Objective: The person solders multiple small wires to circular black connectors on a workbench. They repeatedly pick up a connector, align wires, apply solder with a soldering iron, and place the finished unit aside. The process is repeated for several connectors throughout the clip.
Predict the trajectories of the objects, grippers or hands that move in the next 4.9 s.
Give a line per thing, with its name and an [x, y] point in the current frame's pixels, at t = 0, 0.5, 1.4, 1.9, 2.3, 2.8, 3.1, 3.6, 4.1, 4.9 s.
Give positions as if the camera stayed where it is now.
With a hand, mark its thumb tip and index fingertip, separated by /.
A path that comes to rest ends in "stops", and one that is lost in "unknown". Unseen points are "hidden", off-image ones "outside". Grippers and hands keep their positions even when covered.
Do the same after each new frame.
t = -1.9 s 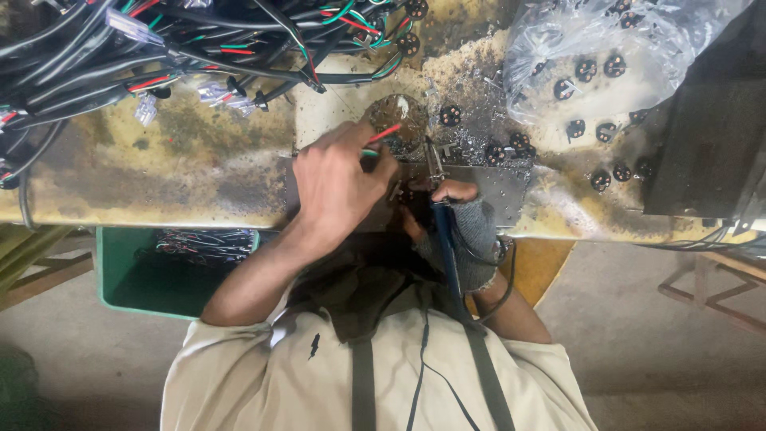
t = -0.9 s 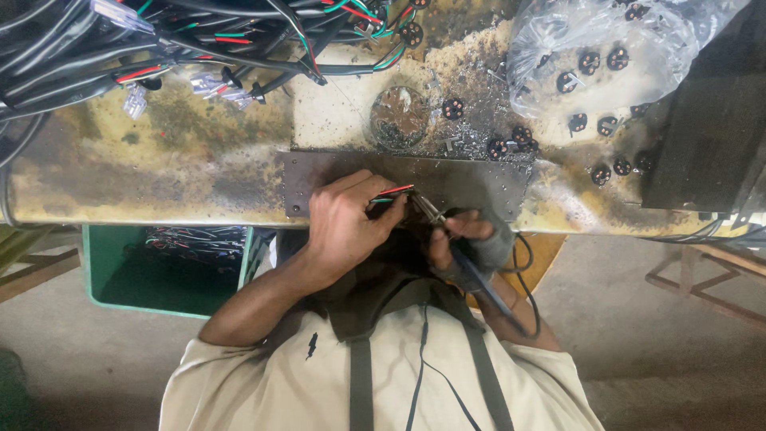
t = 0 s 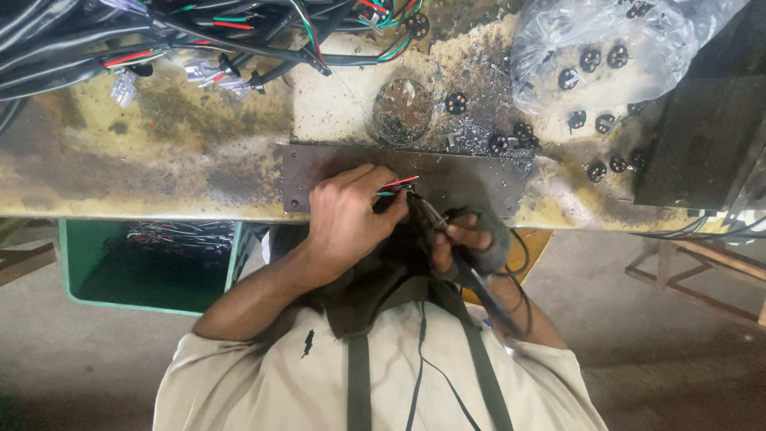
blue-handled soldering iron: [461, 261] [465, 252] [453, 212] [455, 216] [463, 219] [468, 220] [469, 217] [467, 217] [464, 218] [458, 223]
black cable with red and green wires: [385, 189] [386, 186] [392, 186] [392, 188] [400, 190] [400, 188] [402, 187] [407, 188] [401, 189] [371, 169]
left hand: [401, 195]/[392, 184] [400, 194]/[392, 182] [401, 199]/[393, 180] [405, 198]/[390, 184] [402, 204]/[396, 185] [403, 194]/[400, 185] [405, 200]/[401, 192] [401, 202]/[402, 193] [401, 198]/[399, 192] [392, 163]/[379, 163]
right hand: [453, 231]/[462, 232] [442, 232]/[455, 233] [418, 193]/[446, 183] [414, 189]/[417, 186] [411, 199]/[416, 190] [412, 196]/[416, 190] [416, 198]/[436, 187] [417, 191]/[447, 181] [415, 191]/[422, 188] [406, 202]/[437, 192]

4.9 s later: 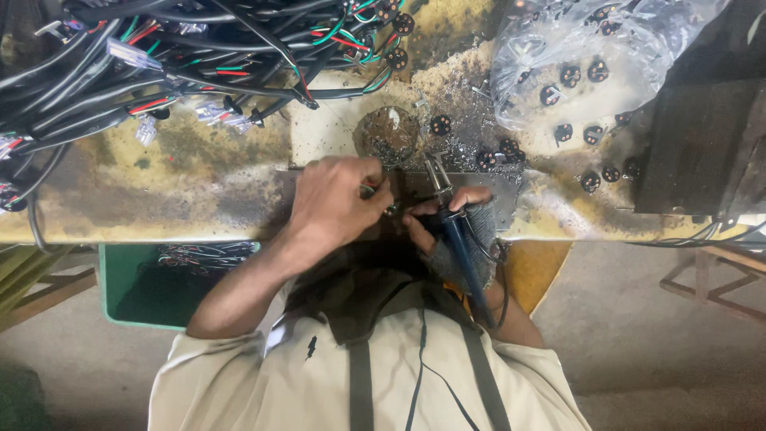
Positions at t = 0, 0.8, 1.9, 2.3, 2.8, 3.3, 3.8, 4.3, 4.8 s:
blue-handled soldering iron: [456, 237] [439, 234] [466, 260] [468, 266] [470, 266] [469, 267] [468, 264] [468, 266] [462, 271]
black cable with red and green wires: [369, 189] [388, 206] [380, 211] stops
left hand: [388, 182]/[376, 182] [385, 220]/[380, 215] [389, 214]/[379, 211] stops
right hand: [405, 219]/[433, 208] [409, 221]/[434, 207] [444, 234]/[460, 226] [448, 237]/[462, 235] [448, 233]/[458, 233] [451, 238]/[461, 234] [449, 241]/[459, 238] [450, 241]/[460, 236] [445, 242]/[454, 241]

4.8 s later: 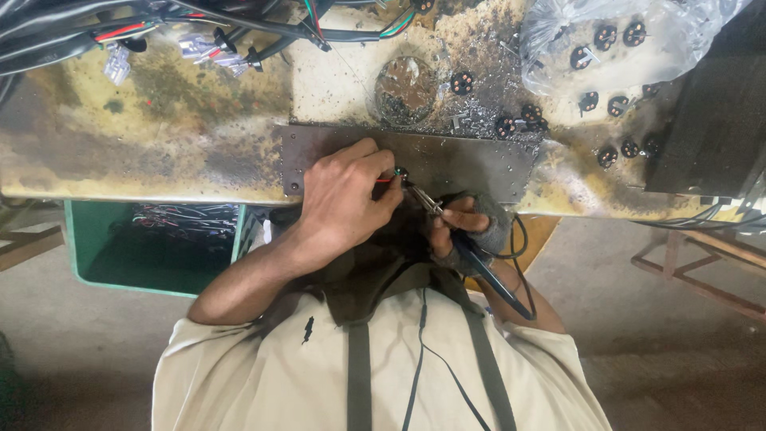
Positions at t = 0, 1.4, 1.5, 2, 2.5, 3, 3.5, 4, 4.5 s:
blue-handled soldering iron: [462, 244] [525, 180] [522, 178] [501, 195] [501, 194] [503, 190] [481, 195] [503, 185] [488, 203]
round black connector: [505, 126] [502, 128] [500, 125] [471, 155] [467, 159] hidden hidden hidden hidden
right hand: [446, 214]/[456, 213] [504, 139]/[528, 138] [504, 137]/[531, 134] [473, 165]/[507, 165] [473, 174]/[496, 162] [496, 169]/[493, 154] [488, 187]/[478, 162] [487, 172]/[485, 145] [435, 169]/[488, 148]

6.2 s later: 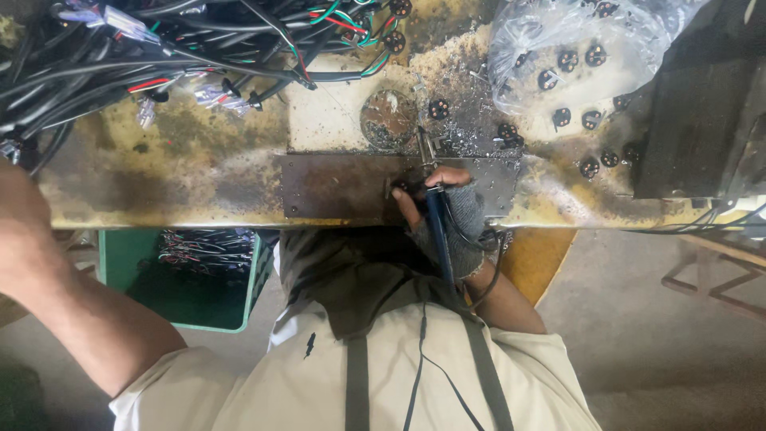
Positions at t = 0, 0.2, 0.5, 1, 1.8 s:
blue-handled soldering iron: [436, 213] [436, 215] [437, 215] [439, 216] [496, 215]
black cable with red and green wires: hidden [56, 129] [149, 108] [239, 49] [239, 49]
right hand: [399, 191]/[434, 180] [396, 195]/[434, 181] [398, 195]/[436, 181] [410, 195]/[432, 185] [461, 181]/[500, 170]

